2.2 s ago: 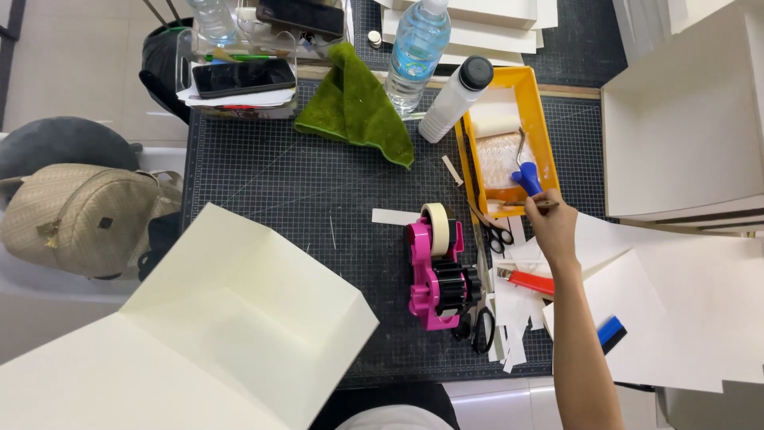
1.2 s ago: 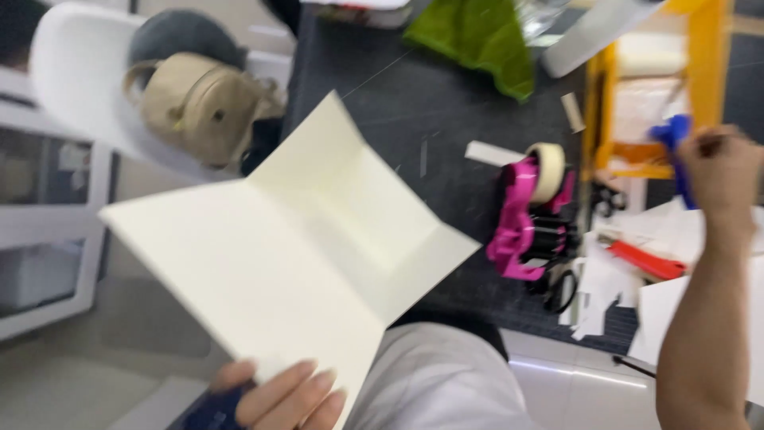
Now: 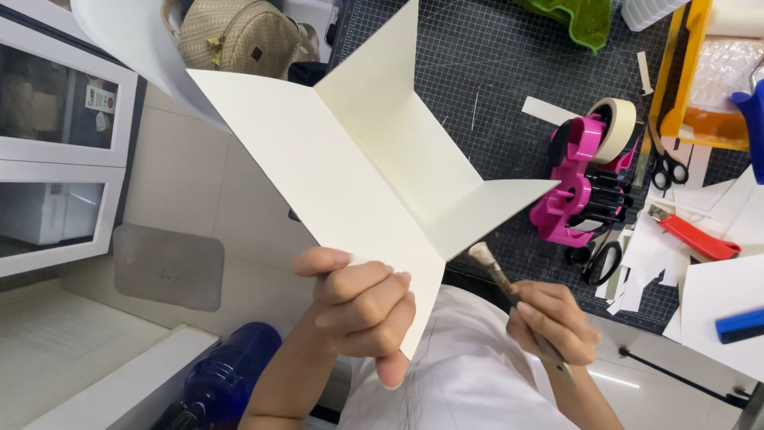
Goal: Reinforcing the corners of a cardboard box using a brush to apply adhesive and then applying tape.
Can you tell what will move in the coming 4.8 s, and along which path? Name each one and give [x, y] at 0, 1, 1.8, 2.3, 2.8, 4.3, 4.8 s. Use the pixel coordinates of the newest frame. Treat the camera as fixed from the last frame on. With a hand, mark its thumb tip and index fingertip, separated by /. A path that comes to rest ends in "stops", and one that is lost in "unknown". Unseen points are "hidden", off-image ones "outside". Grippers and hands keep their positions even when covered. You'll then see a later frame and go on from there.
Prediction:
cream cardboard box: [364, 179] [373, 170] [378, 168] stops
wooden-handled glue brush: [521, 306] [573, 274] [607, 259] [618, 242] [630, 234] [558, 286] [603, 265]
right hand: [511, 306]/[517, 310] [563, 270]/[567, 285] [594, 249]/[606, 252] [599, 238]/[611, 241] [616, 232]/[624, 228] [546, 282]/[549, 288] [588, 256]/[593, 261]

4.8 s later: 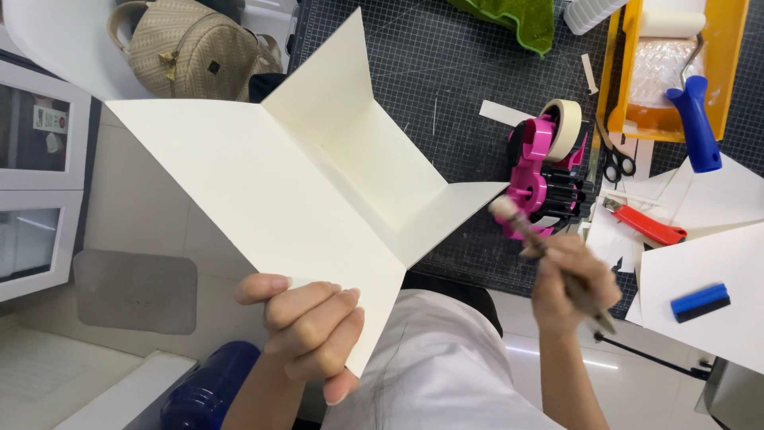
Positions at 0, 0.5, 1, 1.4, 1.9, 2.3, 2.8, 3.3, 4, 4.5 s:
cream cardboard box: [320, 189] [316, 192] [328, 192] [333, 194] [330, 191] [335, 192] [381, 169] [454, 181] stops
wooden-handled glue brush: [554, 265] [539, 273] [553, 199] [525, 178] [543, 175] [598, 127] [526, 145] [546, 121] [531, 126] [521, 128]
left hand: [330, 396]/[354, 326] [326, 401]/[354, 327] [337, 399]/[360, 326] [339, 395]/[365, 321] [341, 394]/[366, 321] [354, 406]/[375, 336] [551, 202]/[526, 171] [514, 151]/[502, 146] [519, 154]/[527, 152] [519, 160]/[525, 158]
right hand: [540, 257]/[545, 262] [531, 263]/[540, 263] [552, 193]/[542, 177] [487, 220]/[514, 203] [501, 213]/[535, 204] [573, 128]/[570, 134] [520, 134]/[498, 154] [543, 112]/[516, 122] [532, 111]/[505, 116] [520, 110]/[497, 118]

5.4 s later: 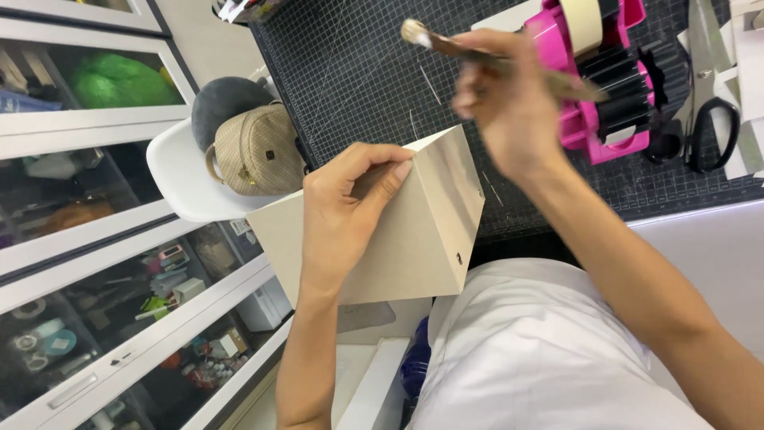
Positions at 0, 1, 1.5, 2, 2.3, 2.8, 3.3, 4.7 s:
cream cardboard box: [372, 221] [380, 236] stops
wooden-handled glue brush: [501, 62] [574, 264] [575, 278] [555, 219] [561, 206] [556, 203] [541, 177] [532, 117]
right hand: [511, 47]/[465, 57] [564, 276]/[542, 268] [559, 286]/[540, 282] [538, 226]/[520, 226] [537, 214]/[524, 214] [535, 213]/[520, 212] [521, 179]/[508, 188] [509, 110]/[497, 121]

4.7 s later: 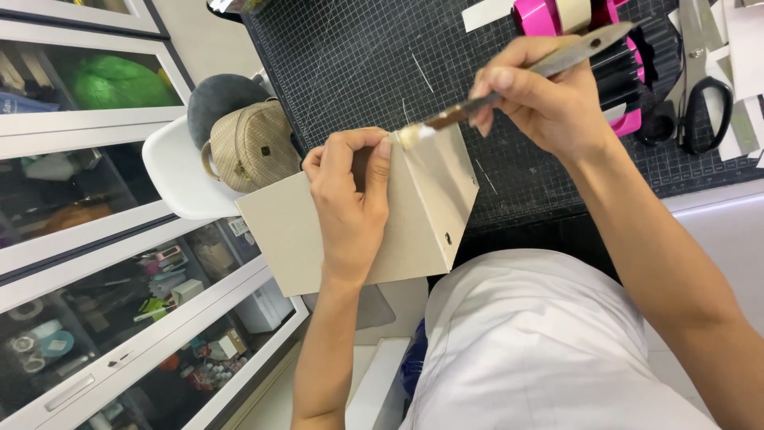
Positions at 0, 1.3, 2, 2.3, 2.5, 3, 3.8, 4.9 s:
cream cardboard box: [364, 211] [362, 214] [360, 216] [354, 220] [352, 223] [337, 232] [297, 240] [298, 222]
wooden-handled glue brush: [516, 84] [534, 81] [584, 250] [589, 241] [571, 221] outside outside outside
piece of masking tape: hidden hidden hidden hidden hidden hidden [593, 116] [579, 49]
left hand: [383, 146]/[384, 146] [376, 147]/[381, 145] [375, 145]/[381, 143] [374, 145]/[381, 145] [374, 147]/[381, 147] [366, 151]/[377, 149] [318, 151]/[322, 118] [349, 170]/[364, 133]
right hand: [492, 77]/[481, 89] [497, 79]/[487, 91] [539, 257]/[536, 267] [539, 252]/[535, 262] [529, 231]/[523, 240] outside [665, 44]/[619, 17] [581, 37]/[593, 51]

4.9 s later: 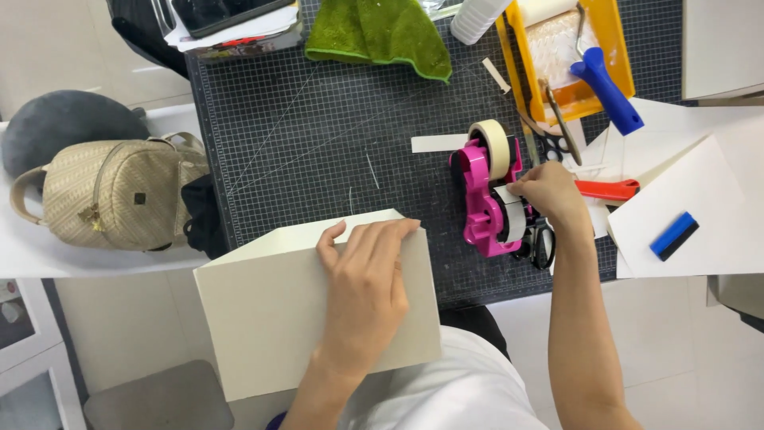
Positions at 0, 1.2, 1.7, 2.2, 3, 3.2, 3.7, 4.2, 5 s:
cream cardboard box: [320, 305] [319, 280] [318, 280] [319, 281] [320, 282] [322, 284] [333, 280] [370, 268] [380, 273]
piece of masking tape: [509, 195] [436, 257] [435, 256] [429, 249] [427, 240] [426, 242] [433, 245] [436, 249] [444, 247]
left hand: [385, 258]/[417, 229] [385, 247]/[418, 219] [384, 245]/[415, 218] [406, 226]/[415, 221] [401, 214]/[405, 200] [389, 218]/[395, 196] [429, 225]/[427, 227] [439, 229]/[439, 228] [440, 231]/[441, 231]
right hand: [510, 188]/[517, 199] [439, 242]/[444, 243] [439, 241]/[444, 244] [435, 242]/[445, 246] [422, 261]/[425, 227] [415, 236]/[417, 229] [468, 218]/[441, 262] [438, 207]/[427, 237] [466, 205]/[436, 213]

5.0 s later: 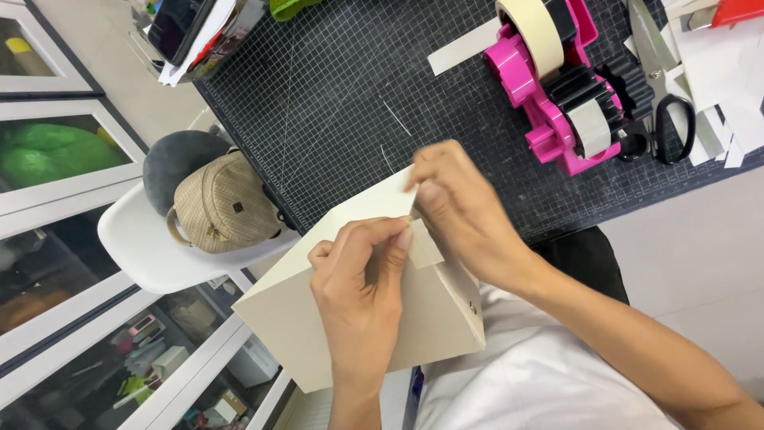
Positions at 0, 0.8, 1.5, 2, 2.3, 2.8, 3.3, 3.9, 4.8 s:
cream cardboard box: [364, 287] [351, 299] [357, 297] [358, 301] [356, 305] [353, 310] [357, 290] [360, 293] [351, 305]
piece of masking tape: [590, 128] [590, 128] [590, 128] [590, 128] [590, 128] [590, 128] [589, 133] [545, 170] [458, 279]
left hand: [404, 234]/[408, 230] [396, 233]/[402, 229] [403, 231]/[378, 219] [386, 234]/[372, 220] [386, 228]/[372, 218] [410, 273]/[358, 248] [360, 404]/[341, 416] [451, 370]/[418, 341] [418, 363]/[410, 340]
right hand: [426, 192]/[407, 202] [419, 225]/[432, 255] [420, 227]/[391, 224] [409, 208]/[393, 224] [418, 217]/[392, 230] [450, 203]/[425, 185] [593, 114]/[601, 115] [539, 175]/[552, 180] [450, 273]/[459, 291]

